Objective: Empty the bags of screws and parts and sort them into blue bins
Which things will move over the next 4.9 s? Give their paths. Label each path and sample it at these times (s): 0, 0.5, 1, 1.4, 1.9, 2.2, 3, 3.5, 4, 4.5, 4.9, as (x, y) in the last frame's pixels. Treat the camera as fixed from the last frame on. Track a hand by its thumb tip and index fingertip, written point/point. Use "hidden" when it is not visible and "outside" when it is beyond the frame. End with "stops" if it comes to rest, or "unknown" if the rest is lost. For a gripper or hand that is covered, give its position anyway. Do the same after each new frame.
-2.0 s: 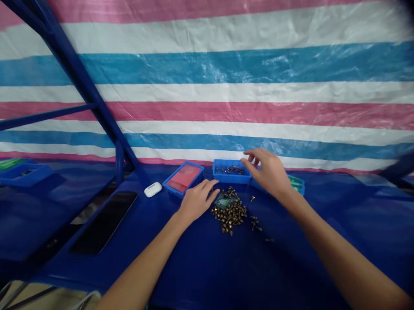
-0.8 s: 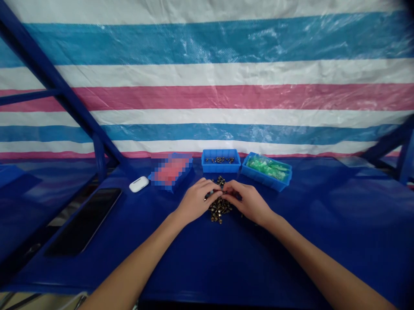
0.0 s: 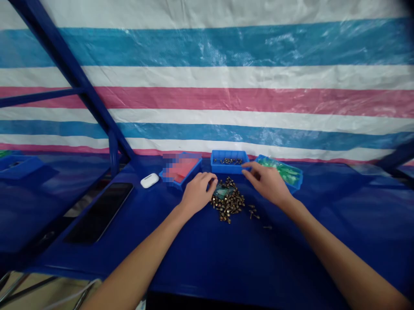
small brass screw: (268, 227) (254, 193) (242, 164) hidden hidden hidden hidden hidden hidden hidden hidden
left hand: (216, 181)/(218, 181) (217, 182)/(218, 183) (216, 182)/(218, 182) (217, 183)/(219, 182) (217, 183)/(219, 183) (217, 183)/(220, 183) (221, 187)/(222, 189) (220, 186)/(222, 188) (222, 187)/(223, 190) (224, 187)/(226, 188) (227, 189)/(228, 189)
right hand: (245, 172)/(243, 168) (267, 228)/(275, 228) (244, 169)/(243, 157) (244, 187)/(240, 188) (243, 196)/(242, 196) (242, 192)/(242, 192) (232, 207)/(230, 206) (237, 202)/(234, 202) (237, 202)/(237, 203) (238, 202)/(236, 202) (237, 199)/(235, 200)

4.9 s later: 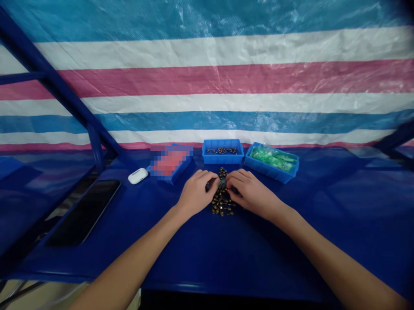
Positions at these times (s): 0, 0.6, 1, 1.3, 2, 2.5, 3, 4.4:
small brass screw: (225, 184) (223, 181) (226, 167) (227, 154) hidden hidden hidden hidden
small brass screw: hidden hidden hidden hidden (235, 179) (223, 181) (223, 182) (227, 179)
left hand: (219, 181)/(221, 181) (226, 187)/(225, 184) (217, 177)/(218, 171) (208, 173)/(210, 170) (208, 175)/(211, 173) (224, 185)/(225, 184) (223, 185)/(224, 182) (213, 176)/(217, 173)
right hand: (230, 190)/(228, 192) (230, 185)/(225, 185) (229, 166)/(227, 168) (231, 157)/(228, 154) (238, 179)/(237, 180) (227, 186)/(224, 186) (228, 185)/(224, 185) (233, 181)/(228, 180)

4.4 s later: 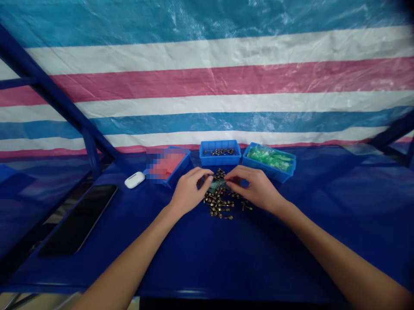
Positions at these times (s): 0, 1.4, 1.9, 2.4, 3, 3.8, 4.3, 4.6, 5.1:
small brass screw: (224, 180) (221, 180) (218, 184) (231, 162) hidden hidden hidden hidden hidden
small brass screw: hidden hidden hidden hidden (231, 178) (222, 185) (223, 170) (225, 155) hidden
left hand: (210, 177)/(214, 175) (218, 183)/(218, 180) (219, 187)/(218, 183) (203, 174)/(205, 172) (208, 176)/(211, 174) (223, 188)/(221, 185) (209, 176)/(210, 171) (205, 174)/(204, 179) (205, 176)/(205, 180)
right hand: (230, 182)/(225, 181) (225, 183)/(221, 181) (224, 184)/(222, 186) (235, 163)/(230, 162) (234, 179)/(231, 177) (227, 186)/(222, 185) (226, 169)/(225, 172) (227, 156)/(229, 157) (231, 181)/(229, 181)

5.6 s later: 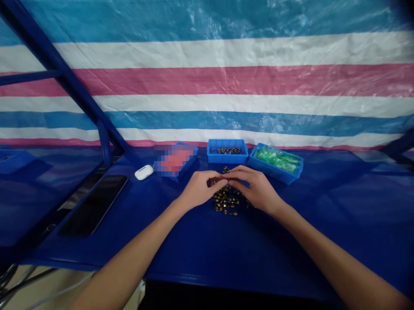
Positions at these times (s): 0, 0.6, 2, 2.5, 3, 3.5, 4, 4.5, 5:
small brass screw: hidden hidden (233, 178) (228, 180) (228, 180) (229, 177) (231, 160) hidden hidden
small brass screw: hidden hidden hidden hidden hidden hidden hidden (242, 169) (232, 171)
left hand: (226, 180)/(226, 182) (229, 183)/(225, 181) (210, 170)/(210, 175) (227, 180)/(227, 182) (229, 184)/(226, 182) (213, 167)/(215, 165) (210, 168)/(209, 173) (209, 171)/(210, 172) (216, 174)/(219, 175)
right hand: (232, 181)/(222, 178) (231, 182)/(226, 181) (236, 179)/(233, 179) (231, 183)/(228, 181) (231, 183)/(225, 182) (234, 181)/(229, 179) (233, 160)/(232, 159) (246, 170)/(243, 167) (237, 175)/(232, 173)

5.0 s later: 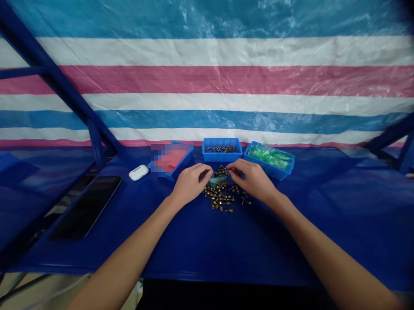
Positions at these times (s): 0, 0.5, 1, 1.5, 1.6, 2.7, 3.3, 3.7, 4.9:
small brass screw: (226, 169) (219, 172) (222, 171) (220, 178) (220, 179) hidden hidden hidden hidden
left hand: (211, 172)/(214, 173) (217, 176)/(220, 176) (219, 175)/(224, 168) (217, 179)/(219, 174) (218, 179)/(219, 174) (207, 170)/(209, 170) (220, 180)/(222, 177) (217, 175)/(219, 169) (205, 168)/(209, 166)
right hand: (232, 173)/(226, 171) (225, 174)/(216, 173) (223, 170)/(219, 177) (222, 180)/(222, 182) (223, 182)/(222, 185) (229, 173)/(228, 174) (226, 178)/(225, 179) (224, 174)/(221, 177) unknown

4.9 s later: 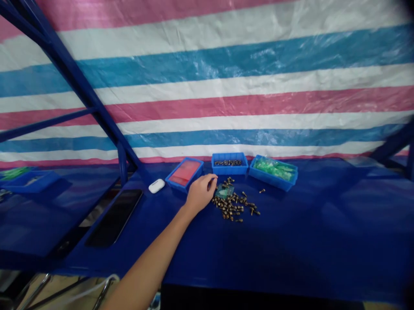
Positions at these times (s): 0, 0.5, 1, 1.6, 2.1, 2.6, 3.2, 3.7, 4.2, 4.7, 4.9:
small brass screw: hidden hidden hidden (245, 192) (234, 188) (232, 187) (231, 189) (231, 164) hidden hidden hidden
left hand: (216, 181)/(219, 179) (216, 181)/(221, 180) (216, 182)/(220, 179) (217, 182)/(221, 181) (234, 193)/(234, 192) (229, 190)/(232, 189) (228, 190)/(230, 191) (214, 182)/(215, 182) (217, 183)/(218, 183) (227, 189)/(229, 189) (227, 189)/(229, 190)

